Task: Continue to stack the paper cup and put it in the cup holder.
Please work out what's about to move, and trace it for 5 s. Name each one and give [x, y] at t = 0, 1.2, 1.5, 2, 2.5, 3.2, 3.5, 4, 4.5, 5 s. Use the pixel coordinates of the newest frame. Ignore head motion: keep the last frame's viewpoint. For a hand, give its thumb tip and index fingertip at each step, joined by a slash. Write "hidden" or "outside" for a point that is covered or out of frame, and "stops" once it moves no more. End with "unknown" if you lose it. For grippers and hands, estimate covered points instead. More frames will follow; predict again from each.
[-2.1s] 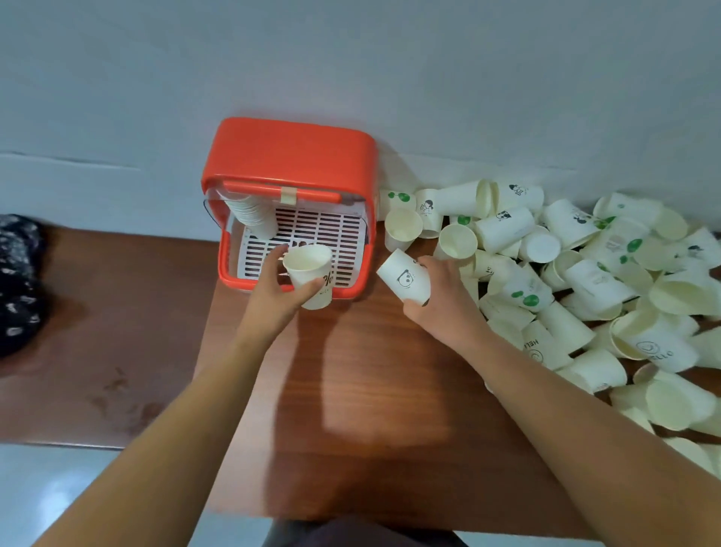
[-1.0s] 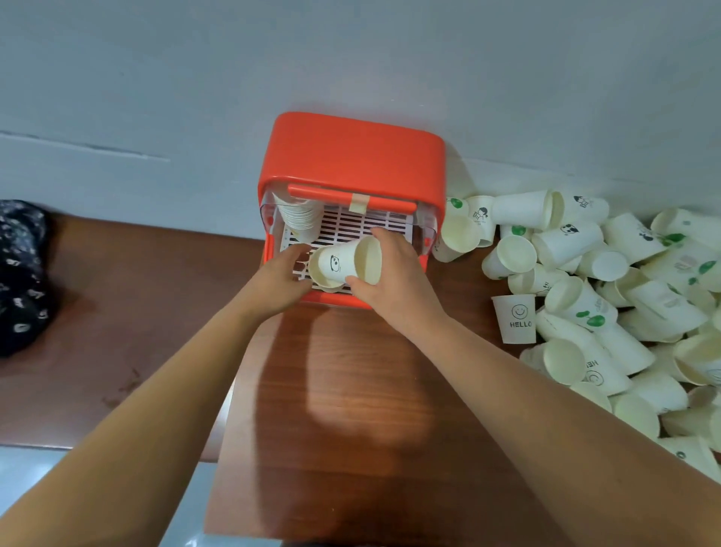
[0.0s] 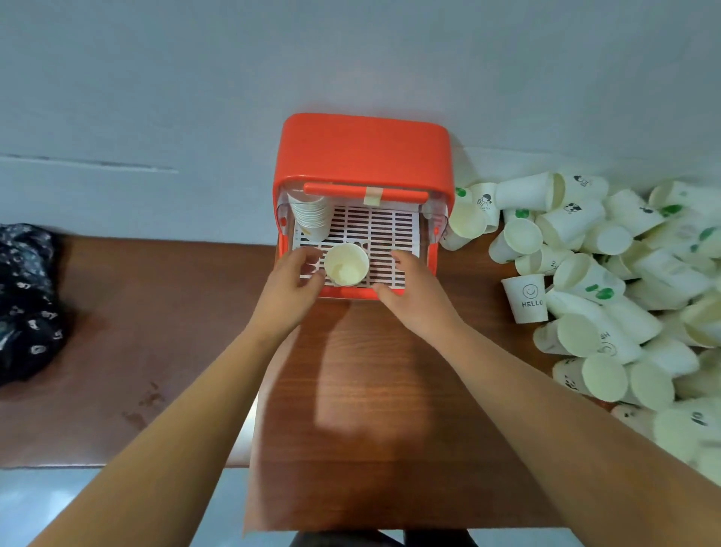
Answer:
paper cup with percent sign (base of stack): [346, 265] [346, 265] [346, 265] [346, 265] [346, 265] [339, 276] [330, 274] [348, 273] stops
paper cup with green print: [567, 335] [581, 336] [576, 333] [449, 293] [334, 247] [337, 263] [327, 267] hidden hidden hidden
paper cup with black print: [591, 377] [594, 374] [605, 370] [523, 324] [427, 275] [365, 242] [344, 247] [349, 259] [357, 256] [357, 256]
white paper cup with faint drawing: [575, 307] [575, 307] [575, 307] [575, 307] [575, 307] [575, 307] [575, 307] [575, 307] [477, 357] [502, 321]
left hand: [318, 271]/[320, 254] [576, 364]/[581, 308] [587, 360]/[583, 312] [452, 316]/[444, 268] [350, 268]/[326, 222] [338, 288]/[335, 241] [316, 258]/[327, 245] [338, 269]/[334, 242] [451, 343]/[452, 341] [535, 353]/[526, 288]
right hand: [373, 283]/[386, 249] [595, 397]/[620, 359] [603, 390]/[633, 351] [515, 343]/[543, 300] [411, 292]/[443, 256] [352, 258]/[380, 219] [332, 265]/[353, 224] [355, 276]/[370, 237] [494, 351]/[509, 336] [527, 306]/[508, 314]

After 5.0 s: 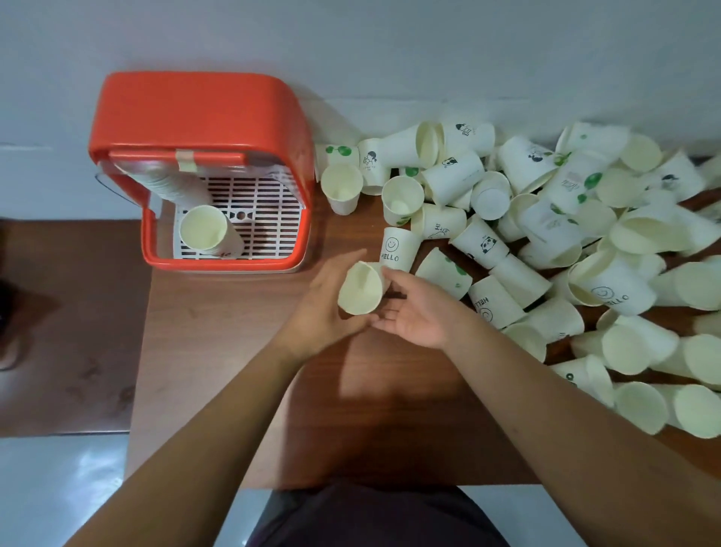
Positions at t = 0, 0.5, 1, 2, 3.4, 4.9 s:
white paper cup with faint drawing: [363, 288] [327, 267] [204, 251] [198, 235] hidden hidden
HELLO smiley paper cup: [398, 249] [392, 255] [340, 257] [193, 218] [197, 228] hidden
paper cup with black lettering: [342, 187] [342, 187] [342, 187] [342, 187] [342, 187] [186, 224]
paper cup with green logo: [402, 200] [402, 200] [402, 200] [402, 200] [402, 200] [293, 232]
left hand: [376, 320]/[366, 253] [343, 283]/[315, 249] [211, 261]/[176, 225] [186, 260]/[178, 205] [353, 235]/[357, 217] [198, 245]/[153, 192]
right hand: [378, 272]/[371, 280] [391, 247]/[405, 231] [340, 253]/[344, 252] [178, 235]/[201, 192] [412, 230]/[434, 202] [278, 249]/[299, 210]

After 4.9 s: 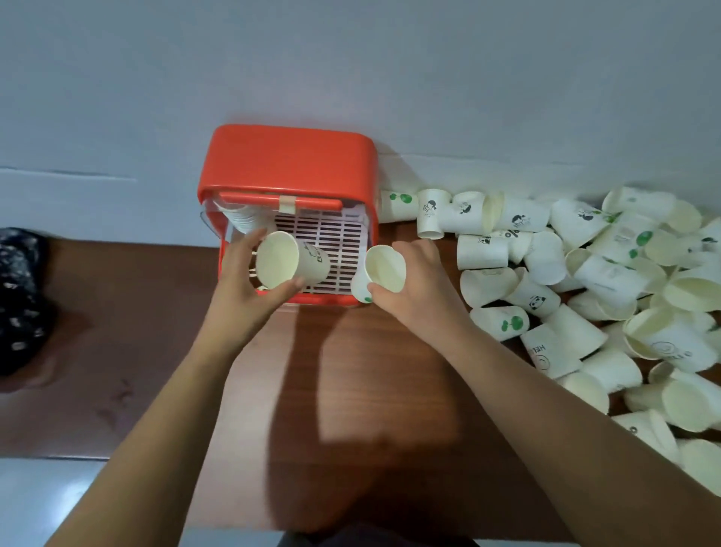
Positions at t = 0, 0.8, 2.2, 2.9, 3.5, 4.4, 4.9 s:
paper cup with green logo: [380, 273] [304, 257] [286, 265] [286, 265] [286, 265] hidden hidden
paper cup with green leaves: [500, 323] [500, 323] [500, 323] [502, 323] [484, 323] [267, 258] [275, 262]
HELLO smiley paper cup: [549, 351] [549, 351] hidden [554, 345] [530, 337] [364, 306] [326, 283]
left hand: [301, 281]/[269, 232] [279, 298]/[266, 235] [383, 342]/[380, 336] [516, 342]/[471, 317] [493, 335]/[465, 319] [278, 276]/[249, 231] [286, 287]/[282, 236]
right hand: [371, 289]/[389, 254] [292, 268]/[322, 230] [499, 371]/[523, 339] [547, 362]/[563, 340] [528, 358]/[539, 325] [362, 313]/[380, 285] [327, 276]/[347, 252]

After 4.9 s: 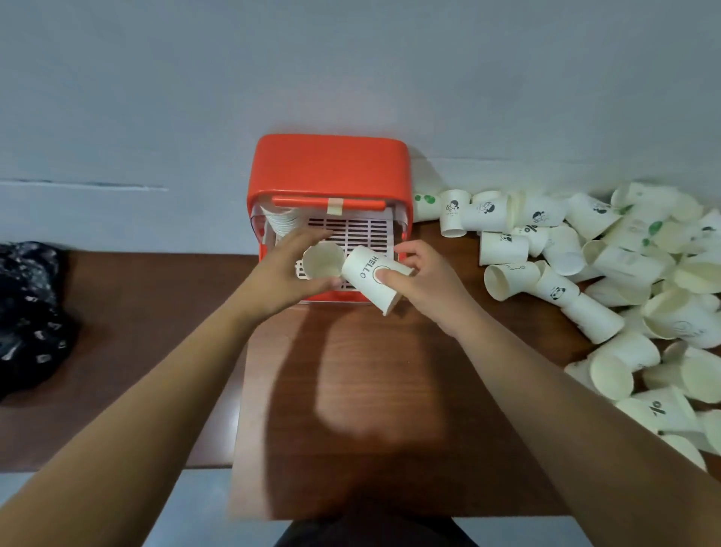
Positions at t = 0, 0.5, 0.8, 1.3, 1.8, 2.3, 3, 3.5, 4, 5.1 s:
HELLO smiley paper cup: [375, 277] [323, 257] [320, 256] [313, 260] [317, 261] [317, 261] [317, 261] [317, 261] [317, 261] hidden
paper cup with dark cartoon: [504, 249] [504, 249] [504, 249] [504, 249] [504, 249] [504, 249] [504, 249] [507, 265] [473, 271] [300, 252]
paper cup with line drawing: [511, 280] [511, 280] [511, 280] [511, 280] [511, 280] [511, 280] [511, 280] [491, 306] [492, 303] [393, 308]
left hand: [338, 283]/[329, 236] [309, 272]/[307, 254] [289, 258]/[292, 253] [299, 266]/[302, 247] [311, 295]/[309, 297] [510, 293]/[494, 281] [489, 270]/[489, 268] [496, 272]/[487, 267] [458, 278]/[459, 280] [315, 270]/[286, 237]
right hand: [378, 271]/[392, 249] [330, 255]/[346, 228] [315, 275]/[326, 231] [314, 283]/[325, 239] [394, 326]/[405, 293] [568, 316]/[578, 294] [540, 281]/[546, 263] [505, 316]/[500, 285] [512, 322]/[507, 294] [393, 325]/[407, 299]

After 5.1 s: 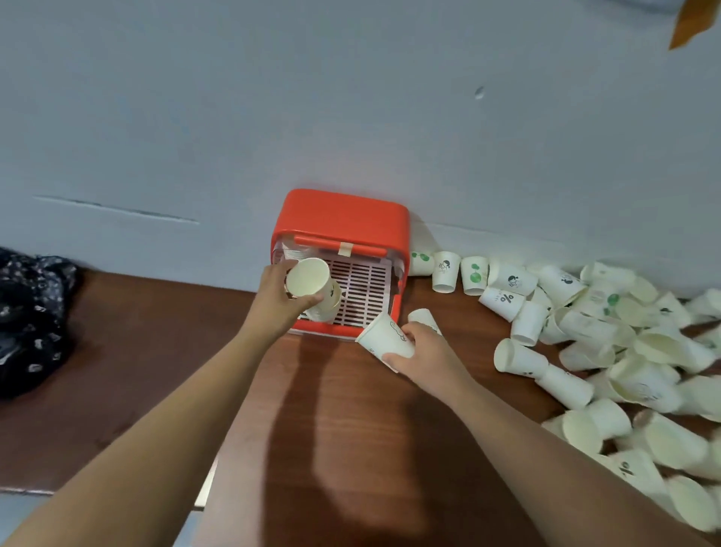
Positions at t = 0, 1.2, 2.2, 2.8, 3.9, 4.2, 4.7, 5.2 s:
paper cup with line drawing: [385, 341] [297, 272] [320, 290] hidden hidden hidden hidden hidden
paper cup with cartoon figure: [424, 321] [416, 338] [413, 305] [324, 292] stops
left hand: [323, 298]/[301, 269] [304, 277]/[288, 248] [328, 308]/[318, 270] [302, 286]/[311, 274] [304, 285]/[308, 281] [307, 322]/[309, 326] [456, 315]/[458, 317] [427, 278]/[426, 258]
right hand: [385, 353]/[398, 334] [398, 310]/[407, 305] [395, 305]/[416, 286] [319, 300]/[331, 269] [317, 310]/[344, 278] [387, 330]/[397, 315] [509, 311]/[519, 297] [512, 293]/[517, 273]

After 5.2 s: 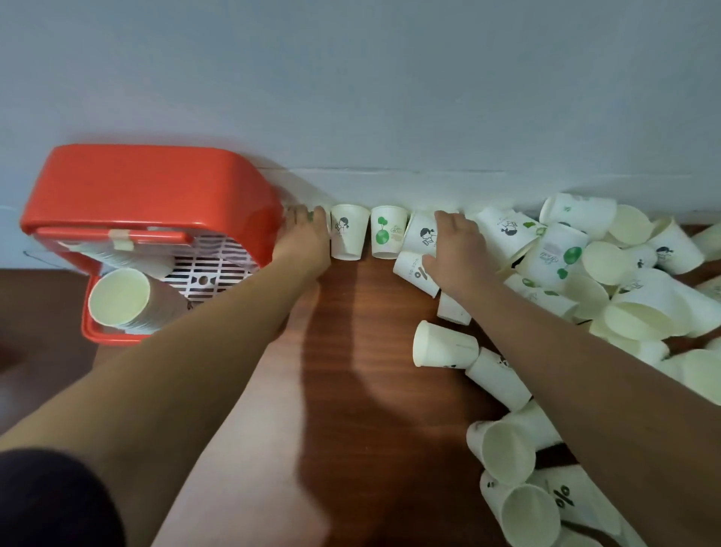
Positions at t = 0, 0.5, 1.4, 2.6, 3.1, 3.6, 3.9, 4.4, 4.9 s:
paper cup with percent sign (base of stack): [160, 309] [160, 309] [160, 309] [160, 309] [163, 311] [182, 308] [196, 292] [208, 262] [212, 255]
paper cup with green globe print: [319, 217] [329, 239] [13, 295] [27, 320] hidden hidden hidden hidden hidden
paper cup with cartoon girl: [425, 232] [415, 236] [202, 288] [22, 281] [94, 294] [125, 287] [142, 274] hidden hidden
left hand: [312, 249]/[313, 218] [315, 256]/[308, 228] [15, 314]/outside outside [87, 316]/[77, 263] [77, 310]/[99, 280] [118, 307]/[128, 277] [144, 273]/[146, 254] [152, 272]/[157, 253]
right hand: [432, 257]/[441, 225] [421, 258]/[432, 231] [195, 319]/[222, 266] [46, 320]/[53, 261] [101, 319]/[110, 279] [135, 324]/[156, 282] [143, 313]/[165, 277] [175, 275]/[180, 249] [181, 264]/[189, 250]

